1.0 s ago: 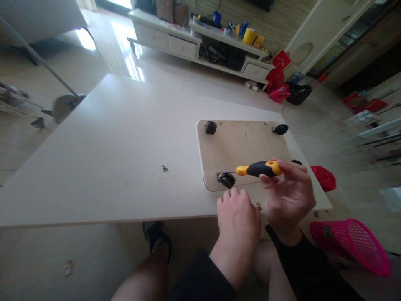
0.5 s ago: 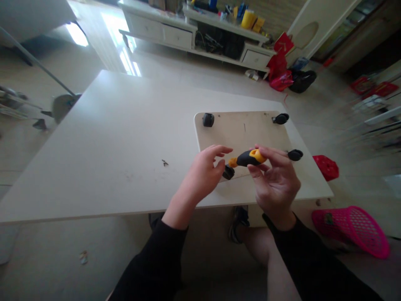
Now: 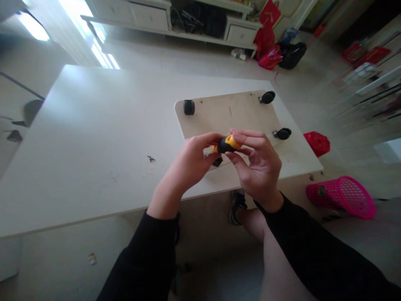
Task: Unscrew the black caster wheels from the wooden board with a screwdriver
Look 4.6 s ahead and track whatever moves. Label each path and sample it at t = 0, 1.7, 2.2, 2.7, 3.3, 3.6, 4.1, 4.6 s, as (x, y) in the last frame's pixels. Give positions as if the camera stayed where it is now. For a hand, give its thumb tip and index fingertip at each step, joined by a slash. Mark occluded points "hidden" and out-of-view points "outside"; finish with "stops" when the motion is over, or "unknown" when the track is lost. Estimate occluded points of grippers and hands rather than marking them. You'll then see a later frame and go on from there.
yellow and black screwdriver: (226, 145) (224, 138) (226, 134) (222, 129) (228, 132) (227, 134) (233, 140) (233, 139)
left hand: (221, 153)/(230, 143) (220, 151)/(226, 143) (215, 148)/(219, 146) (214, 147)/(215, 146) (214, 147)/(214, 150) (211, 149)/(216, 152) (216, 150)/(217, 152) (218, 151)/(219, 153)
right hand: (229, 154)/(230, 136) (229, 147)/(234, 124) (226, 139)/(233, 117) (219, 137)/(233, 114) (218, 138)/(232, 115) (220, 138)/(236, 116) (220, 141)/(237, 121) (221, 140)/(241, 121)

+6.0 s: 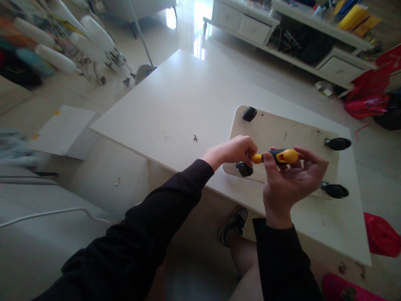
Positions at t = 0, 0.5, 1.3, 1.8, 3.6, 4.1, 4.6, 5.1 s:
yellow and black screwdriver: (274, 156) (276, 159) (275, 166) (286, 158) (301, 160) (325, 181) (362, 206) (352, 206)
black caster wheel: (244, 169) (244, 169) (244, 169) (244, 169) (243, 178) (228, 203) (217, 222) (181, 152)
left hand: (250, 165)/(247, 163) (248, 164)/(250, 164) (243, 165)/(246, 163) (252, 160)/(255, 157) (240, 165)/(243, 164) unknown
right hand: (262, 154)/(293, 150) (264, 154)/(289, 150) (271, 149)/(291, 150) (281, 150)/(306, 150) (304, 148)/(320, 149) (331, 170)/(349, 173) (369, 195)/(389, 200) (355, 194)/(372, 196)

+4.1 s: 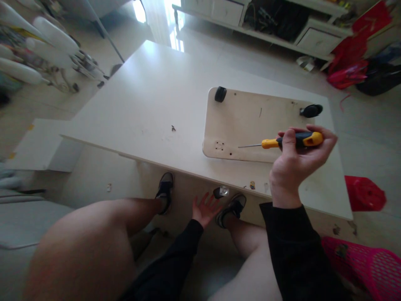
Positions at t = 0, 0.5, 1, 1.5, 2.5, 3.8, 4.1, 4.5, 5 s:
yellow and black screwdriver: (287, 141) (324, 159) (316, 161) (308, 159) (328, 158) (321, 166) (329, 173) (323, 185) (299, 184)
black caster wheel: (215, 185) (209, 205) (158, 142) (122, 126) stops
black caster wheel: (311, 155) (311, 155) (311, 155) (311, 155) (311, 155) (311, 155) (311, 155) (311, 155) (304, 159)
small metal screw: hidden hidden hidden hidden (244, 180) (163, 128) stops
right hand: (290, 129)/(306, 128) (327, 147)/(345, 148) (316, 149)/(332, 148) (309, 146)/(322, 145) (337, 145)/(353, 147) (321, 155)/(335, 154) (344, 156)/(358, 159) (330, 171)/(341, 173) (305, 170)/(313, 169)

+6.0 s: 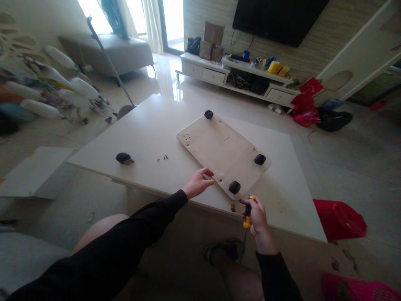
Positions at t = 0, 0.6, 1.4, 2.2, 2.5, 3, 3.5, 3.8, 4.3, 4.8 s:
yellow and black screwdriver: (249, 216) (243, 190) (243, 167) (237, 166) stops
wooden board with casters: (223, 152) (219, 150) (213, 148) stops
black caster wheel: (234, 187) (215, 177) (213, 177) (214, 176) (213, 177) (214, 176) (215, 177) (215, 176) hidden hidden
left hand: (213, 182)/(213, 177) (206, 180)/(213, 172) (212, 181)/(217, 175) (216, 178)/(220, 177) (212, 181)/(219, 177) (210, 178)/(220, 175) (214, 181)/(221, 176) (220, 174)/(225, 174) (227, 178)/(230, 180) (230, 177)/(227, 178)
right hand: (245, 199)/(248, 195) (240, 183)/(250, 178) (239, 166)/(256, 157) (230, 166)/(245, 158) (230, 167)/(245, 159) (229, 169)/(244, 160) (228, 169)/(244, 159) (230, 172)/(245, 159) (227, 173)/(243, 164) (227, 167)/(242, 159)

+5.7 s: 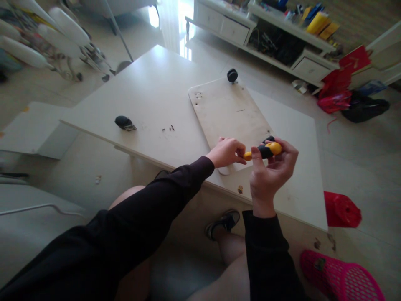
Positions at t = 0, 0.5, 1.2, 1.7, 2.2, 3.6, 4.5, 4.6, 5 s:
yellow and black screwdriver: (261, 152) (254, 143) (253, 146) (257, 152) (259, 149) (262, 153) (267, 150) (275, 150) (282, 151)
left hand: (245, 162)/(241, 159) (242, 159)/(237, 157) (242, 160)/(238, 159) (240, 161)/(237, 162) (241, 160)/(242, 163) (242, 162)/(243, 164) (244, 165)/(243, 160) (237, 162)/(244, 156) (231, 163)/(233, 164)
right hand: (251, 149)/(273, 141) (248, 149)/(271, 138) (245, 150)/(266, 140) (245, 150)/(268, 141) (259, 152)/(275, 142) (251, 149)/(272, 140) (269, 149)/(291, 142) (278, 149)/(299, 144) (284, 150)/(306, 148)

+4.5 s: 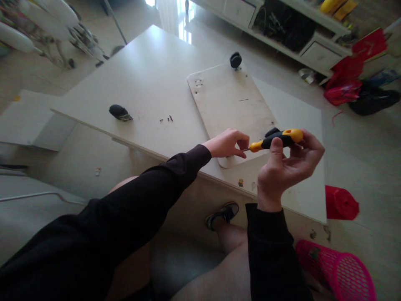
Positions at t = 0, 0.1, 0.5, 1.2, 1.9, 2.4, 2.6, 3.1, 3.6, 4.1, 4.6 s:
yellow and black screwdriver: (273, 140) (282, 141) (288, 142) (288, 143) (284, 143) (282, 144) (282, 143) (280, 144) (279, 144) (289, 147) (282, 145)
small metal screw: hidden hidden hidden hidden hidden hidden hidden hidden hidden (192, 117) (167, 119)
left hand: (246, 158)/(245, 152) (239, 155)/(246, 149) (233, 156)/(234, 156) (233, 150)/(232, 154) (233, 151)/(233, 153) (233, 151)/(233, 154) (233, 152)/(233, 154) (233, 151)/(235, 152) (233, 152)/(234, 157) (193, 117)/(192, 116) (168, 121)/(166, 122)
right hand: (276, 140)/(300, 132) (285, 140)/(308, 135) (291, 141)/(317, 138) (291, 141)/(315, 138) (284, 141)/(309, 137) (283, 140)/(308, 137) (283, 141)/(306, 136) (280, 141)/(304, 136) (281, 140)/(303, 137) (290, 143)/(315, 141) (283, 141)/(305, 138)

